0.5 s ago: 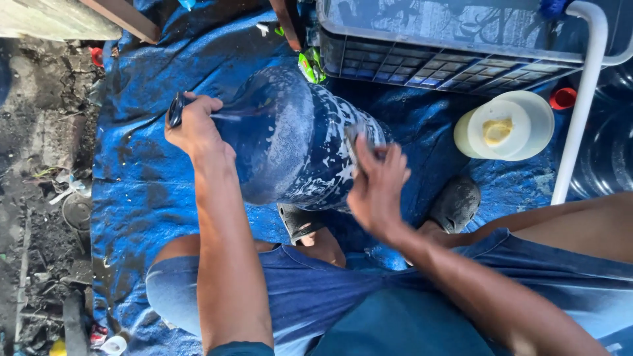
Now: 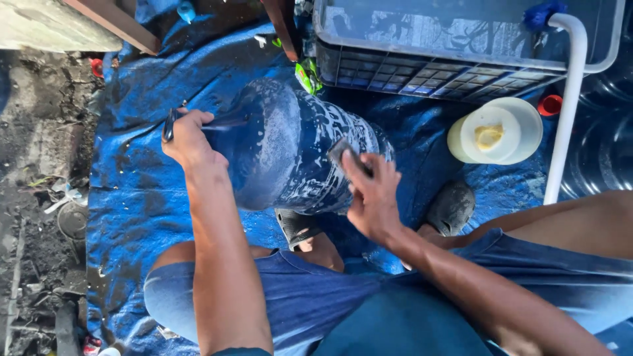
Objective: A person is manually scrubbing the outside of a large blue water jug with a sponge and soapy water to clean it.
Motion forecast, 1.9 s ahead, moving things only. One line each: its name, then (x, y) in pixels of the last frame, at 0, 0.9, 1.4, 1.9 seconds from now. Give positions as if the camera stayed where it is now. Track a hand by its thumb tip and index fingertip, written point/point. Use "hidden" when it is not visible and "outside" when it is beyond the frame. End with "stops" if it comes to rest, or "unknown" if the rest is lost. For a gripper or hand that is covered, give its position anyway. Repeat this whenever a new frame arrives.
dark scrubbing sponge: (345, 157) (359, 162) (366, 164) (364, 161)
left hand: (214, 120)/(189, 114) (200, 113)/(184, 121) (206, 106)/(193, 120) (208, 113)/(186, 114)
right hand: (365, 189)/(343, 155) (482, 141)/(497, 153) (359, 183)/(372, 158) (372, 185)/(368, 150)

